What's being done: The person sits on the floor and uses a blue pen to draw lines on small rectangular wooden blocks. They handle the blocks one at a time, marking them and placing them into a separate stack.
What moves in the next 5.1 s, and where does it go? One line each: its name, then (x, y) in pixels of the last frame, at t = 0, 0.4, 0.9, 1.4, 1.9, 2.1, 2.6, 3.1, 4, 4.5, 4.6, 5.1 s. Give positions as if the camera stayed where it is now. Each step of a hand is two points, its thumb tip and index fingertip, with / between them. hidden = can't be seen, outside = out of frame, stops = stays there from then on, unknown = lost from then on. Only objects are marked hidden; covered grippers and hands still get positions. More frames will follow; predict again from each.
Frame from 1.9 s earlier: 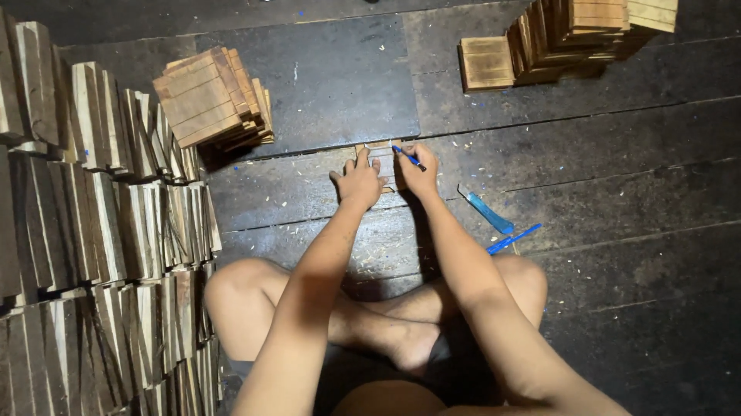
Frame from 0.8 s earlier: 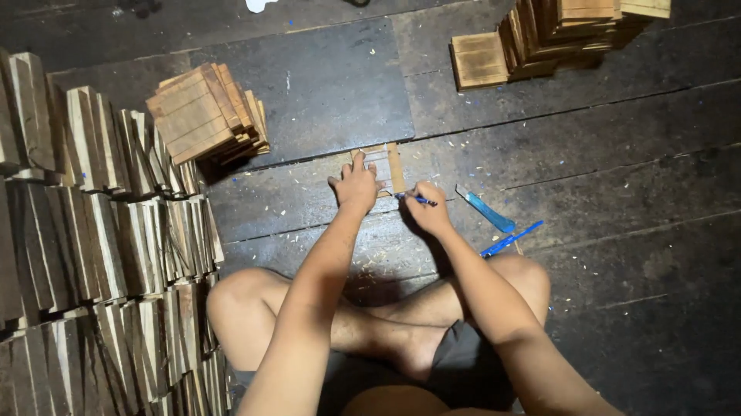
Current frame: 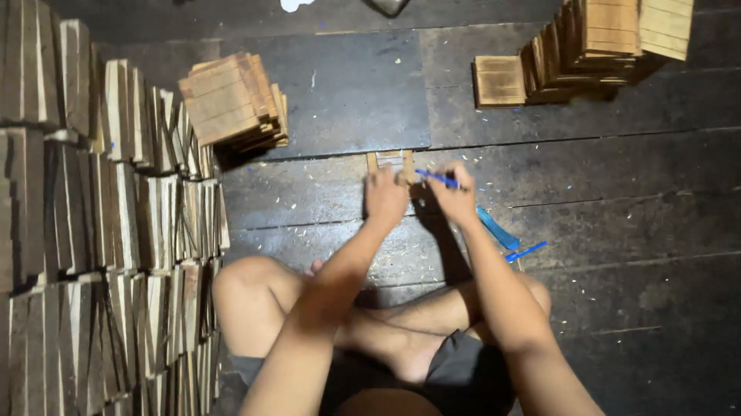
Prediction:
blue pen with black end: (438, 178) (387, 172) (373, 138) (375, 170) (376, 162) (374, 154) (410, 148) (414, 140) (406, 128) (398, 121) (391, 121) (422, 206)
rectangular wooden block: (391, 172) (381, 177) (377, 184) (393, 162) (380, 189) (380, 189) (385, 175) (389, 170) (387, 168) (390, 170) (389, 167) (391, 174)
left hand: (401, 187)/(399, 174) (427, 214)/(419, 206) (415, 210)/(408, 189) (427, 222)/(414, 205) (421, 220)/(411, 202) (417, 222)/(404, 196) (413, 201)/(408, 184) (409, 193)/(404, 185) (405, 191)/(403, 179) (405, 189)/(404, 184) (404, 193)/(403, 178) (395, 185)/(370, 150)
right hand: (431, 178)/(439, 175) (380, 185)/(385, 176) (367, 155)/(371, 146) (375, 185)/(373, 175) (374, 175)/(374, 169) (373, 167)/(373, 160) (398, 147)/(403, 143) (402, 142)/(405, 140) (395, 137)/(398, 135) (397, 132)/(395, 129) (393, 135)/(392, 132) (417, 202)/(422, 203)

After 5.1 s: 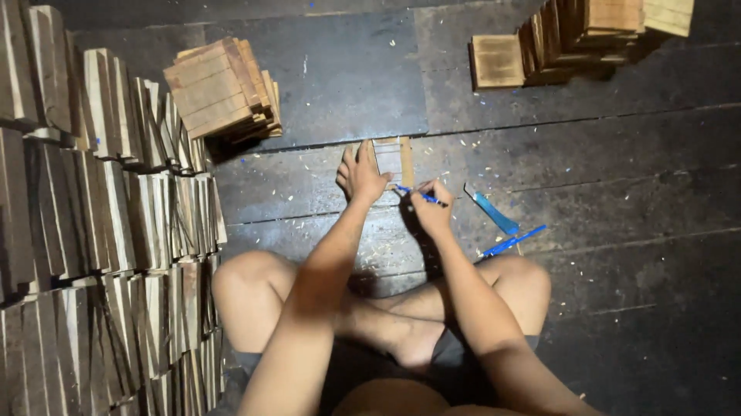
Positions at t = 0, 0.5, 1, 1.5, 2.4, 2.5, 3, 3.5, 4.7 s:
blue pen with black end: (420, 195) (410, 198) (412, 194) (407, 200) (415, 209) (447, 202) (440, 182) (455, 182) (504, 64)
flat grey template: (389, 162) (388, 160) (388, 161) (388, 161) (390, 162) (392, 161) (423, 169) (441, 154) (451, 158)
rectangular wooden block: (388, 164) (388, 163) (388, 162) (386, 162) (390, 164) (389, 162) (399, 153) (408, 154) (215, 91)
left hand: (392, 175)/(365, 140) (391, 174)/(359, 139) (391, 175)/(358, 139) (390, 174)/(357, 139) (393, 174)/(366, 147) (416, 181)/(382, 161) (397, 165)/(377, 155) (400, 143)/(389, 140) (442, 186)/(443, 151)
right hand: (415, 191)/(420, 193) (403, 193)/(410, 199) (405, 188)/(411, 196) (404, 190)/(408, 201) (410, 199)/(412, 206) (444, 190)/(442, 193) (434, 185)/(440, 172) (444, 183)/(448, 174) (476, 77)/(507, 57)

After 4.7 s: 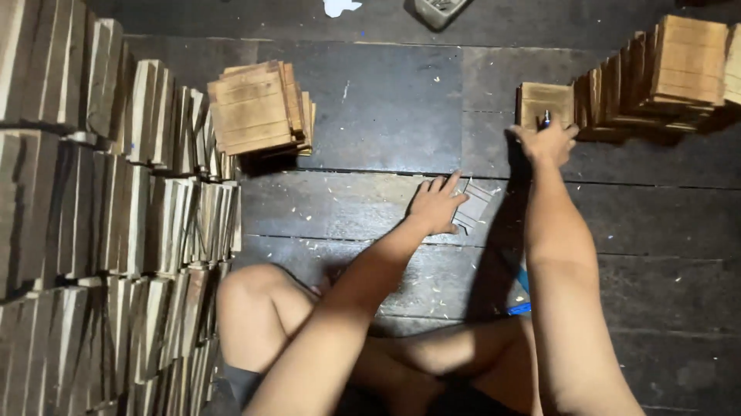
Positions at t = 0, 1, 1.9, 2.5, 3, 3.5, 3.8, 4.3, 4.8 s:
blue pen with black end: (546, 119) hidden (437, 229) (426, 188) (422, 192) (429, 192) (419, 231) (434, 194) (376, 192)
flat grey template: (472, 206) (377, 231) (393, 195) (395, 195) (395, 196) (396, 196) (396, 195) (393, 189) hidden
rectangular wooden block: (546, 106) (435, 192) (388, 196) (389, 195) (389, 195) (390, 197) (390, 196) (387, 197) (377, 197)
left hand: (458, 233)/(465, 197) (388, 255)/(371, 214) (397, 222)/(399, 191) (397, 220)/(397, 192) (395, 209)/(398, 193) (397, 209)/(396, 198) (398, 198)/(398, 195) (419, 219)/(400, 200) (421, 216)/(411, 200)
right hand: (513, 128)/(551, 112) (417, 215)/(461, 197) (445, 212)/(435, 215) (417, 184)/(423, 185) (414, 188)/(423, 193) (421, 187)/(428, 194) (410, 225)/(416, 232) (421, 192)/(431, 191) (364, 207)/(370, 197)

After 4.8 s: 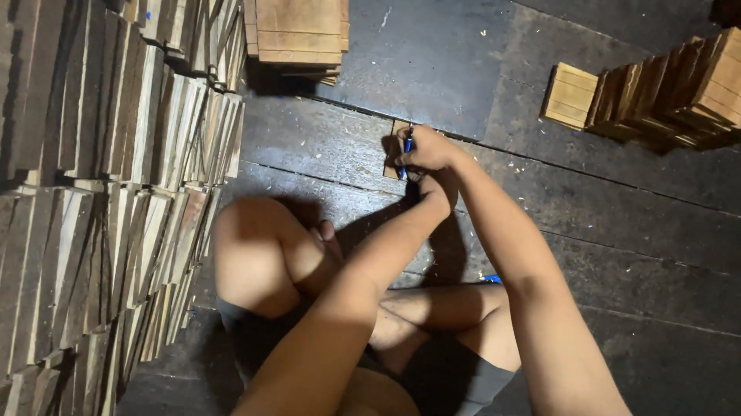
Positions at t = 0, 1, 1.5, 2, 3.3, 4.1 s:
blue pen with black end: (408, 148) (409, 126) (411, 138) (410, 132) (453, 141) (441, 127)
left hand: (439, 181)/(431, 163) (446, 174)/(441, 154) (440, 168)/(434, 151) (437, 168)/(428, 152) (427, 175)/(424, 163) (421, 176)/(418, 164)
right hand: (392, 162)/(400, 153) (396, 138)/(399, 133) (396, 152)/(405, 144) (397, 144)/(408, 136) (441, 138)/(451, 139) (434, 128)/(441, 127)

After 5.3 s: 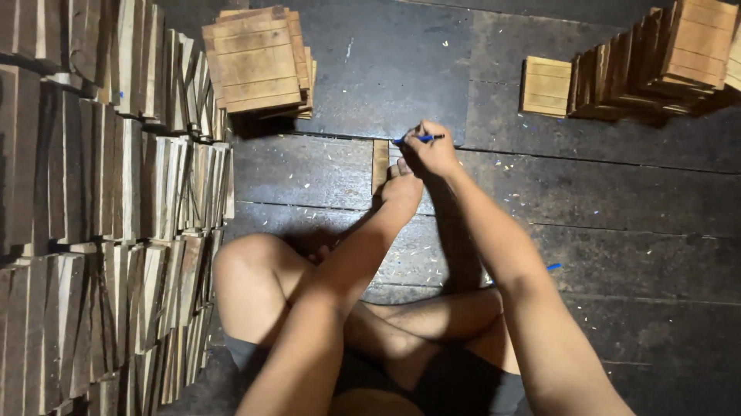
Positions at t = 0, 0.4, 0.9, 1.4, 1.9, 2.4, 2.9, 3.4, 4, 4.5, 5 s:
blue pen with black end: (420, 139) (410, 122) (458, 209) (413, 214) (412, 218) (410, 216) (416, 224) (455, 238) (445, 204) (403, 162) (298, 40)
flat grey template: (397, 157) (399, 159) (402, 170) (398, 166) (400, 166) (401, 167) (401, 171) (452, 202) (456, 208) stops
rectangular wooden block: (391, 165) (391, 168) (398, 172) (395, 169) (395, 168) (397, 169) (396, 171) (397, 170) (399, 178) (354, 142) (273, 43)
left hand: (412, 182)/(411, 183) (411, 181)/(411, 184) (404, 192)/(406, 171) (397, 184)/(374, 146) (399, 183)/(375, 146) (398, 182)/(375, 146) (399, 183)/(375, 153) (406, 200)/(389, 167) (388, 178)/(382, 162) (311, 150)/(306, 131) (227, 53)/(208, 38)
right hand: (406, 139)/(417, 141) (409, 135)/(403, 133) (448, 205)/(452, 203) (403, 205)/(413, 215) (404, 207)/(413, 219) (405, 204)/(407, 216) (408, 214)/(412, 221) (449, 230)/(455, 221) (437, 197)/(438, 182) (369, 165)/(380, 139) (272, 66)/(289, 49)

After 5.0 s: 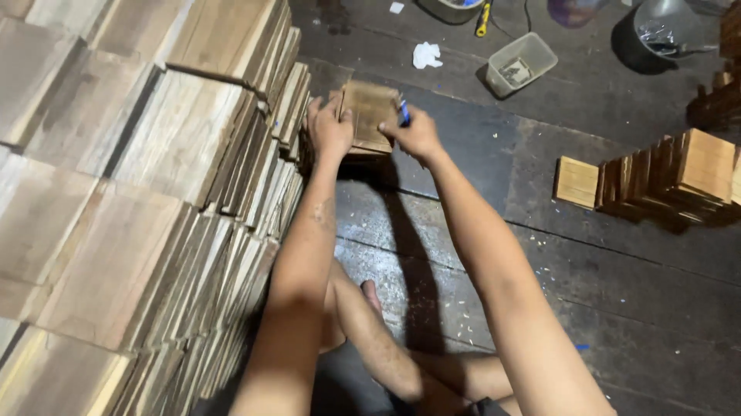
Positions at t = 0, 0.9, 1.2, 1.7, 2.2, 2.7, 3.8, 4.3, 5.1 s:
blue pen with black end: (403, 111) hidden hidden (572, 182) (590, 189) (461, 230) (457, 229) (460, 240) (460, 242)
flat grey template: (488, 272) (488, 272) (488, 272) (488, 272) (488, 272) (488, 272) (442, 222) stops
rectangular wooden block: (369, 112) (363, 107) (359, 109) (360, 101) stops
rectangular wooden block: (578, 181) (578, 181) (578, 181) (581, 176) (582, 178) (456, 217) (451, 220) stops
left hand: (348, 111)/(337, 100) (347, 76)/(347, 80) (350, 83)/(338, 81) (398, 143)/(381, 116) (391, 161)/(380, 139) (437, 230)/(444, 209) (436, 244)/(441, 211) (442, 245)/(446, 222) (441, 251)/(446, 226)
right hand: (380, 125)/(394, 116) (393, 83)/(398, 86) (404, 93)/(403, 92) (549, 186)/(577, 181) (559, 193)/(599, 195) (432, 238)/(466, 232) (439, 236)/(461, 222) (450, 241)/(459, 237) (451, 248)/(460, 234)

